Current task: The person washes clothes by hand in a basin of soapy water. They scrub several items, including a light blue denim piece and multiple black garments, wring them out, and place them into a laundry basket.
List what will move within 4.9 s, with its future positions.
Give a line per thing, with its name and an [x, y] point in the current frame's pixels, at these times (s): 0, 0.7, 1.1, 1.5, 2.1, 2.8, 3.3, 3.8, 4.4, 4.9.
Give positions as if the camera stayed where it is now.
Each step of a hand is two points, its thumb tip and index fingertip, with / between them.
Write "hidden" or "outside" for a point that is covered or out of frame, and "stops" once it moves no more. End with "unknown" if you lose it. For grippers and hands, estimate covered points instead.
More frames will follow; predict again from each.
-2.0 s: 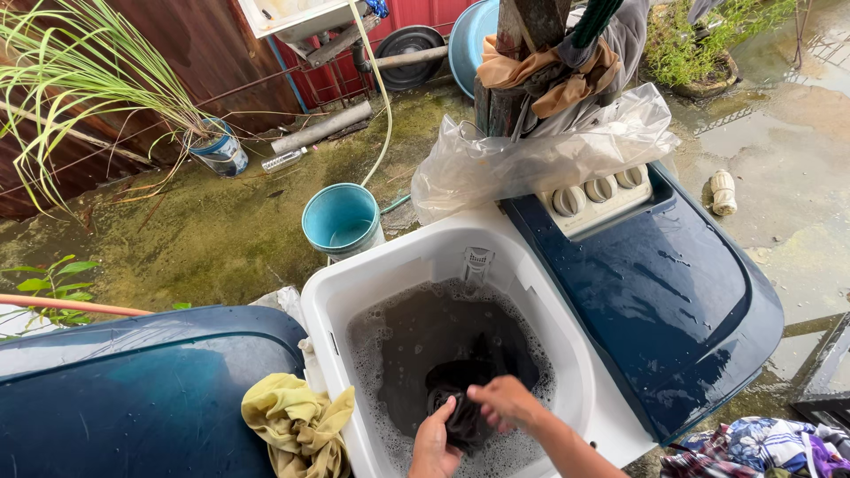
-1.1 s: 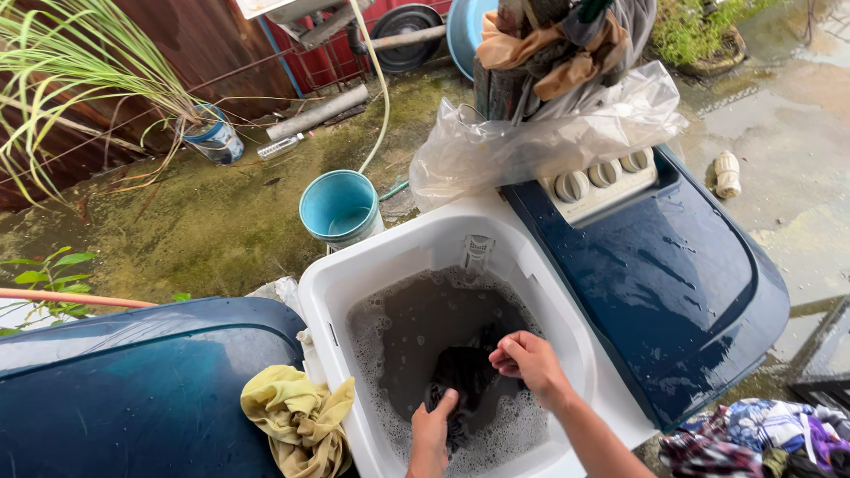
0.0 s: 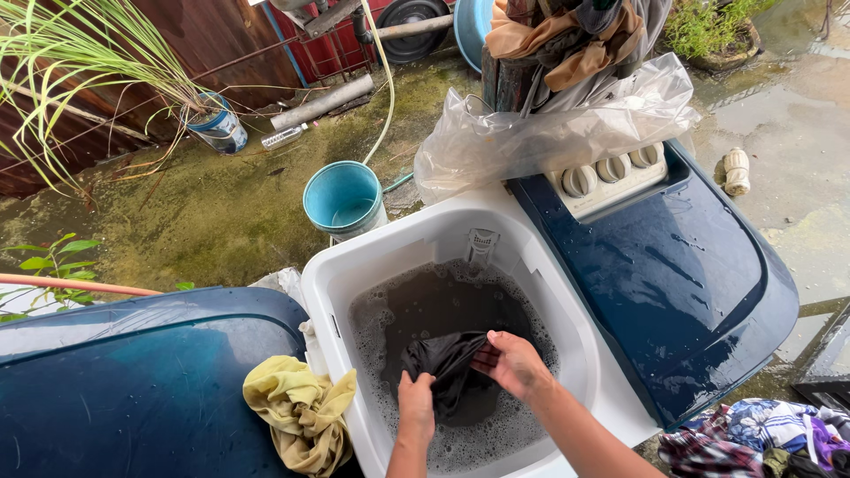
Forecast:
black garment: [446, 368] [447, 362] [436, 354] [444, 302] [439, 344] [447, 351] [462, 354] [444, 364] [460, 368] [448, 364]
left hand: [432, 375]/[428, 360] [422, 349]/[442, 339] [413, 339]/[428, 327] [452, 394]/[432, 388] [451, 347]/[420, 351] [402, 342]/[400, 355] [449, 388]/[446, 391] [423, 337]/[436, 340] [437, 384]/[451, 379] [411, 343]/[460, 358]
right hand: [491, 333]/[485, 341] [471, 327]/[476, 351] [456, 324]/[463, 332] [469, 201]/[460, 207] [463, 347]/[462, 343] [470, 306]/[475, 317] [470, 293]/[476, 311] [460, 363]/[456, 364] [461, 322]/[464, 327] [464, 307]/[473, 324]

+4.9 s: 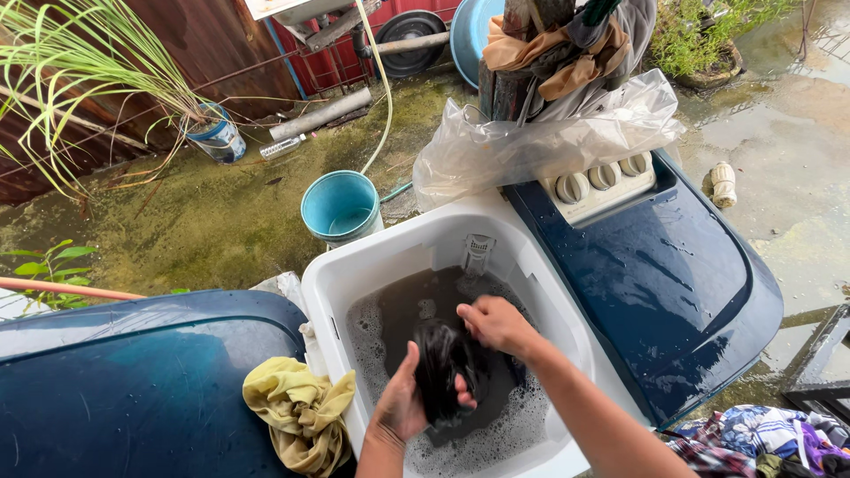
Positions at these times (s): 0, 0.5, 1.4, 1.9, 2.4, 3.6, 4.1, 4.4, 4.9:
black garment: [445, 368] [452, 328] [448, 241] [454, 336] [444, 339] [452, 286] [459, 300] [465, 297] [469, 317]
left hand: [409, 344]/[457, 359] [374, 344]/[381, 315] [316, 284]/[337, 231] [442, 326]/[430, 334] [443, 346]/[435, 333] [418, 235]/[432, 266] [421, 364]/[383, 340] [465, 320]/[418, 295] [464, 310]/[459, 295]
right hand: [460, 311]/[469, 329] [526, 258]/[517, 261] [617, 141]/[614, 147] [487, 311]/[475, 271] [461, 364]/[444, 324] [449, 336]/[463, 303] [482, 300]/[462, 286] [492, 286]/[474, 273] [517, 288]/[478, 306]

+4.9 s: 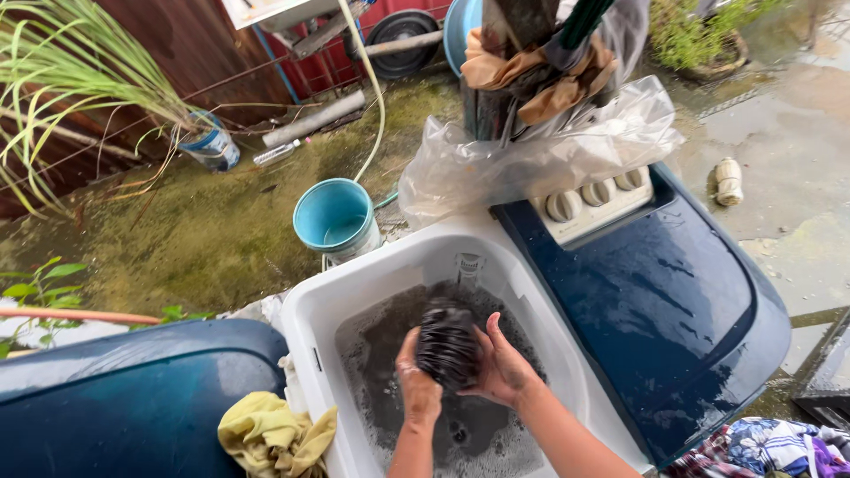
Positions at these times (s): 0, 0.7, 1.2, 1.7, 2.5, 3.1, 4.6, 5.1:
black garment: [448, 348] [479, 356] [454, 344] [451, 331] [569, 344] outside outside outside
left hand: [441, 342]/[437, 324] [454, 387]/[445, 362] [418, 320]/[428, 314] [418, 294]/[424, 307] [566, 302]/[574, 299] [793, 467]/[782, 459] [830, 476]/[825, 464] [560, 364]/[564, 353]
right hand: [499, 316]/[461, 330] [491, 315]/[504, 348] [477, 308]/[465, 320] [467, 296]/[450, 305] [626, 351]/[603, 338] outside outside [616, 380]/[592, 374]

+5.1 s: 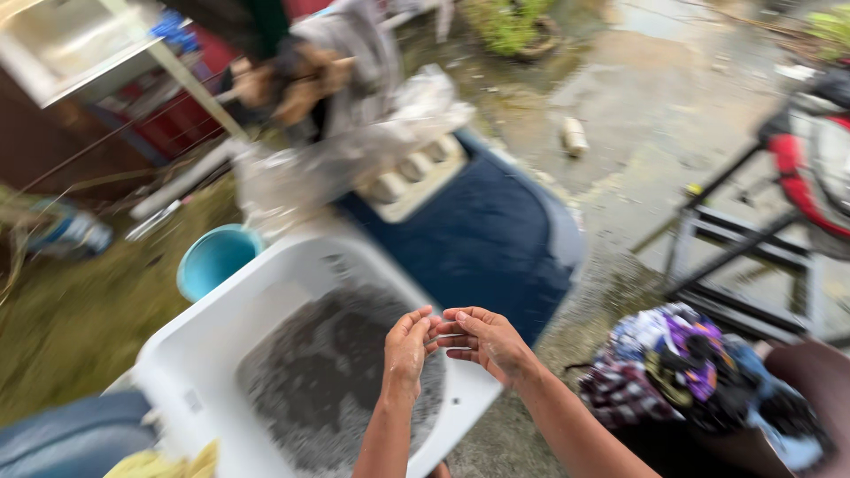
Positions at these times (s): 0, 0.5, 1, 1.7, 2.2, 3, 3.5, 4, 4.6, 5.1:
navy blue garment: hidden hidden hidden [322, 374] [303, 356] [313, 336] [292, 364] [302, 370] [255, 349] [304, 310]
left hand: [425, 317]/[431, 308] [334, 383]/[329, 381] [359, 400]/[348, 401] [312, 362]/[320, 363] [232, 354]/[259, 356] [205, 329]/[219, 330] [246, 298]/[268, 293] [231, 324]/[218, 306] [332, 407]/[317, 398] [299, 375]/[310, 381]
right hand: [460, 312]/[446, 315] [366, 336]/[368, 339] [381, 353]/[385, 333] [373, 383]/[374, 363] [369, 344]/[363, 345] [374, 264]/[374, 279] [331, 386]/[338, 350] [334, 329]/[327, 334] [246, 285]/[246, 312] [289, 217]/[281, 241]

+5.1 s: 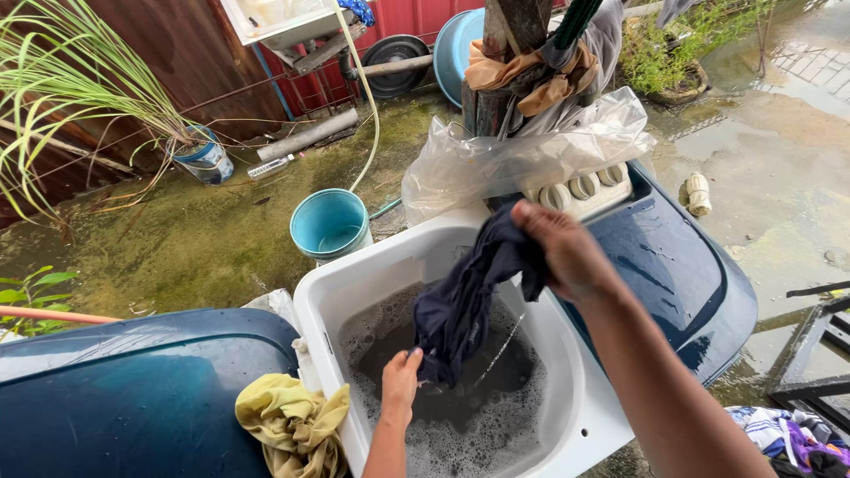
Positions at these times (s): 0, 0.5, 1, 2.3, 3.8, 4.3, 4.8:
navy blue garment: [465, 295] [442, 340] [452, 354] [479, 327] [442, 366] [465, 351] [469, 347]
left hand: [419, 352]/[424, 361] [419, 332]/[432, 332] [434, 330]/[411, 319] [461, 352]/[415, 324] [380, 360]/[379, 340] [467, 322]/[482, 318] [450, 332]/[450, 349]
right hand: [523, 209]/[502, 229] [456, 360]/[458, 343] [461, 317]/[456, 331] [498, 270]/[474, 267] [443, 319]/[444, 326] [450, 312]/[449, 321] [503, 282]/[500, 264]

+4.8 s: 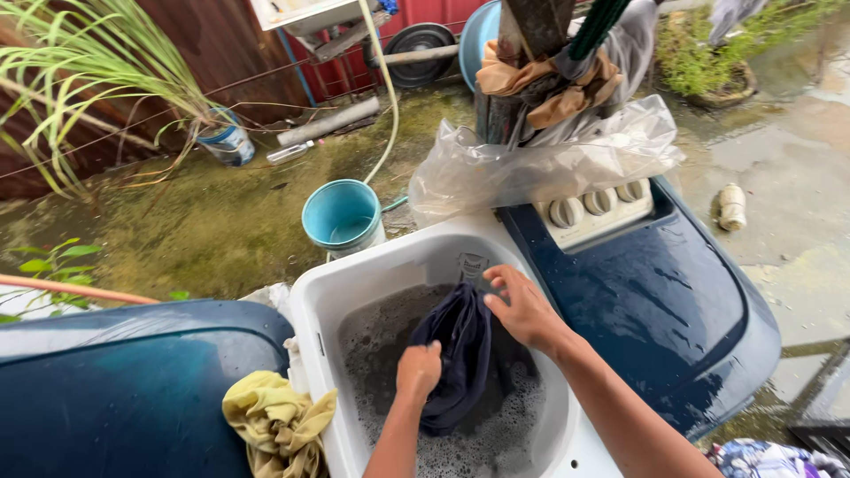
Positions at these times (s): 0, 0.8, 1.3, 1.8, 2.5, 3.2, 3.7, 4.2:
navy blue garment: [454, 356] [445, 375] [448, 381] [440, 384] [425, 344] [431, 395] [438, 381] [446, 363]
left hand: [437, 339]/[436, 355] [420, 382]/[400, 369] [433, 405]/[425, 389] [406, 360]/[434, 356] [448, 425]/[432, 401] [439, 341]/[440, 335] [402, 402]/[399, 405] [428, 395]/[428, 399]
right hand: [489, 297]/[489, 276] [444, 318]/[456, 327] [449, 349]/[446, 354] [452, 344]/[440, 339] [428, 283]/[416, 299] [441, 396]/[439, 384] [460, 317]/[460, 323] [452, 293]/[457, 295]

